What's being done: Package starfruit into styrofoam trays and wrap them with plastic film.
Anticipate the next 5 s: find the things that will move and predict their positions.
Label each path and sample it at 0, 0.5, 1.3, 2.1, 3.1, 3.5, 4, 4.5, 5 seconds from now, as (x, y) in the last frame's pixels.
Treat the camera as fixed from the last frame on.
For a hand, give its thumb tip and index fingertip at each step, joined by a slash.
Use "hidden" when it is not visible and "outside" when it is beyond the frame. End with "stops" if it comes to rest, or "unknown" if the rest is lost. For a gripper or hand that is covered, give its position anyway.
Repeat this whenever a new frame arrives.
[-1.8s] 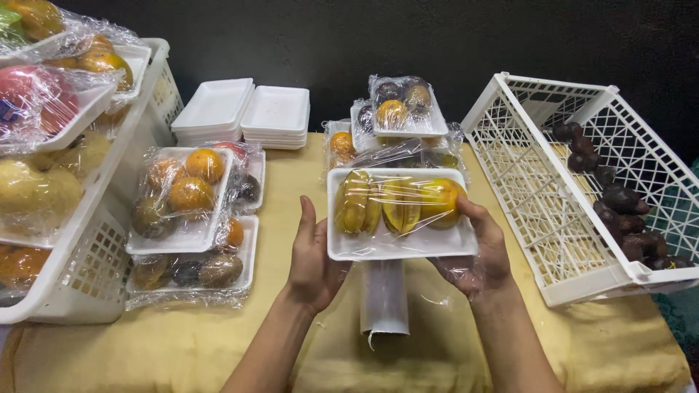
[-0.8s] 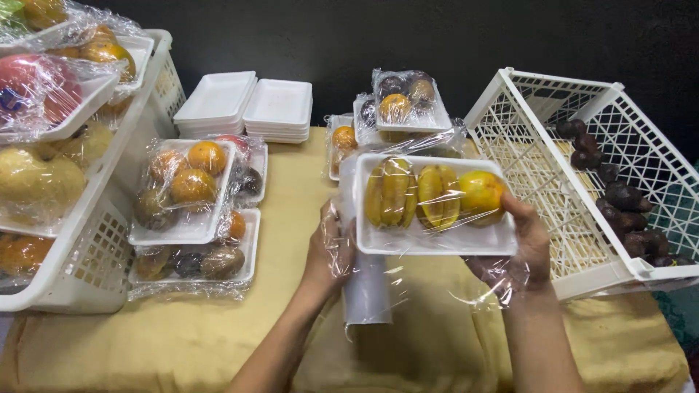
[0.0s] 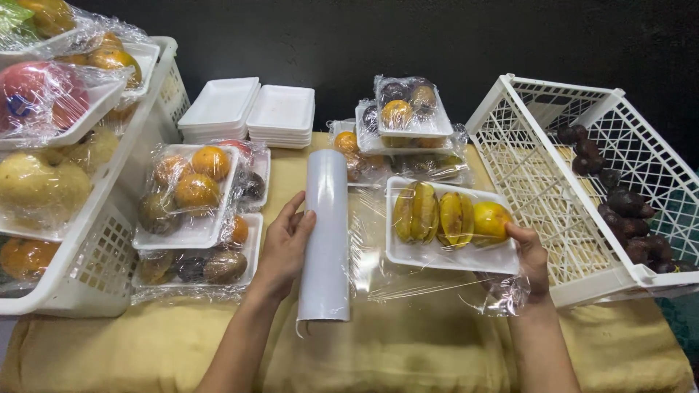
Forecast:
white foam tray with starfruit and an orange: (451, 224) (422, 244) (413, 244) (413, 244) (413, 244) (413, 244) (413, 244) (416, 245) (412, 240)
roll of plastic film: (325, 236) (321, 239) (322, 240) (321, 240) (321, 237) (321, 240) (316, 243) (312, 240) (308, 214)
left hand: (310, 213)/(302, 195) (319, 219)/(300, 197) (323, 220)/(304, 196) (323, 223)/(319, 194) (326, 225)/(321, 195) (324, 223)/(319, 195) (337, 238)/(313, 193) (318, 226)/(295, 186) (310, 195)/(292, 153)
right hand: (502, 221)/(470, 206) (459, 241)/(449, 216) (345, 304)/(338, 293) (344, 320)/(350, 317) (318, 338)/(307, 334) (327, 378)/(306, 369) (442, 245)/(476, 225) (436, 255)/(461, 216) (412, 250)/(437, 217)

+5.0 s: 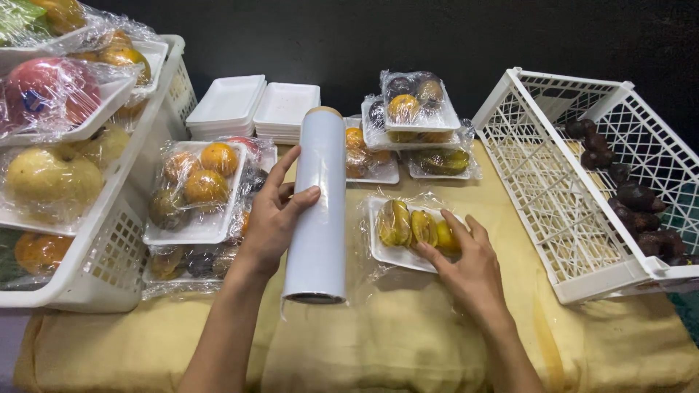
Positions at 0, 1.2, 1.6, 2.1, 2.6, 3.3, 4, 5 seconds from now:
white foam tray with starfruit and an orange: (421, 235) (423, 241) (417, 242) (410, 244) (402, 246) stops
roll of plastic film: (319, 205) (393, 222) (396, 226) (407, 226) (427, 230) (471, 218) (497, 228) (505, 256)
left hand: (319, 188)/(300, 148) (396, 205)/(374, 162) (364, 212)/(371, 187) (379, 229)/(377, 194) (387, 234)/(382, 199) (395, 238)/(388, 202) (398, 243)/(393, 209) (399, 246)/(404, 214)
right hand: (420, 244)/(445, 211) (418, 225)/(424, 209) (399, 214)/(394, 211) (402, 215)/(406, 201) (428, 211)/(416, 219) (457, 220)/(469, 182) (471, 208)/(494, 180) (500, 240)/(518, 212)

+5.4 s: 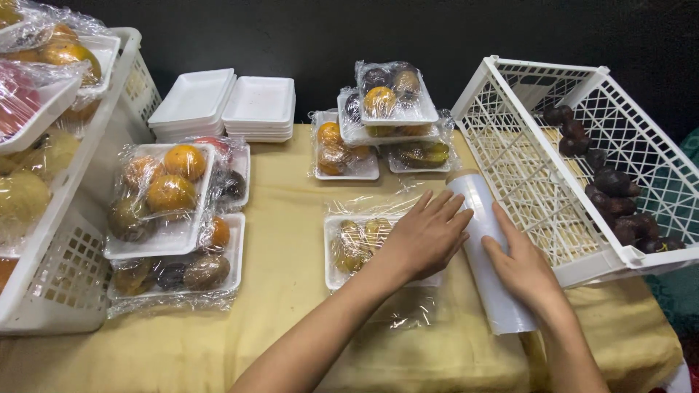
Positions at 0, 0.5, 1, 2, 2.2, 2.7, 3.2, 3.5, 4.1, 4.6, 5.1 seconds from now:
left hand: (467, 237)/(469, 213) (461, 248)/(475, 224) (452, 250)/(475, 237) (454, 244)/(464, 232) (482, 275)/(487, 248) (497, 310)/(484, 262) (505, 354)/(478, 284) (482, 300)/(477, 302) (497, 312)/(488, 310) (463, 325)/(484, 331) (479, 255)/(483, 231)
right hand: (487, 237)/(494, 202) (494, 234)/(491, 215) (493, 262)/(481, 248) (500, 241)/(505, 206) (487, 241)/(504, 209) (484, 243)/(501, 207) (483, 242)/(502, 208) (481, 242)/(498, 208) (481, 241)/(501, 206) (479, 241)/(497, 207) (486, 238)/(487, 206)

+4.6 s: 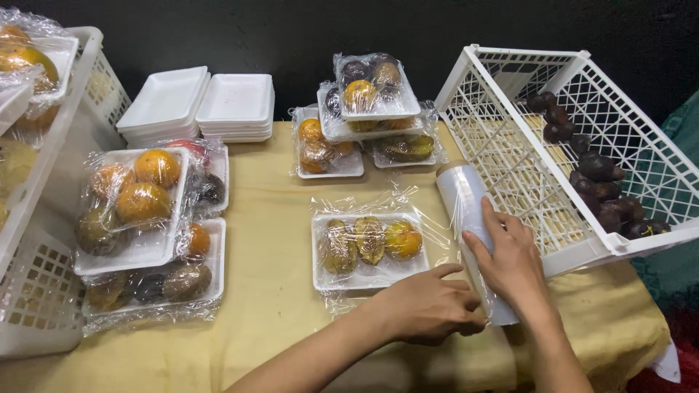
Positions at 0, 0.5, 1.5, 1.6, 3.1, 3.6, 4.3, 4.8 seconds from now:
roll of plastic film: (478, 243) (479, 244) (485, 243) (484, 243) (479, 240) (488, 240) (509, 243) (509, 243)
left hand: (455, 322)/(475, 328) (468, 250)/(471, 226) (447, 212)/(463, 199) (449, 205)/(459, 202) (419, 166)/(416, 173) (446, 157)/(449, 144) (415, 186)/(412, 184) (418, 185)/(416, 190)
right hand: (468, 235)/(484, 199) (475, 232)/(475, 199) (478, 227)/(477, 199) (477, 227)/(476, 198) (477, 225)/(475, 198) (489, 225)/(486, 202) (433, 222)/(440, 239) (466, 222)/(467, 209)

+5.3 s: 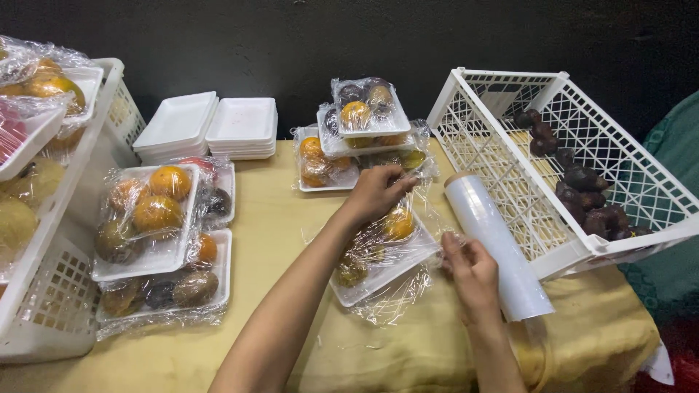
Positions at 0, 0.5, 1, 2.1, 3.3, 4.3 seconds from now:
white foam tray with starfruit and an orange: (378, 253) (380, 254) (380, 253) (384, 259) (380, 269) (397, 228)
left hand: (415, 182)/(409, 189) (413, 175)/(408, 183) (410, 171)/(410, 173) (411, 181)/(417, 181) (342, 227)/(359, 220) (350, 226)/(342, 200)
right hand: (444, 233)/(445, 239) (459, 234)/(457, 249) (449, 237)/(446, 248) (393, 237)/(419, 199) (419, 227)/(404, 211) (418, 200)/(431, 197)

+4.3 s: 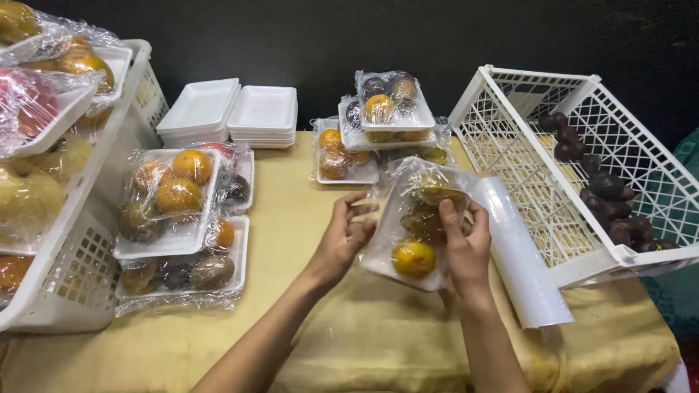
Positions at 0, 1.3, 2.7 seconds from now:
white foam tray with starfruit and an orange: (418, 226) (385, 260) (408, 96)
left hand: (372, 220)/(363, 194) (365, 235)/(370, 229) (370, 111)/(343, 78)
right hand: (443, 198)/(454, 196) (428, 217)/(415, 227) (477, 85)/(465, 88)

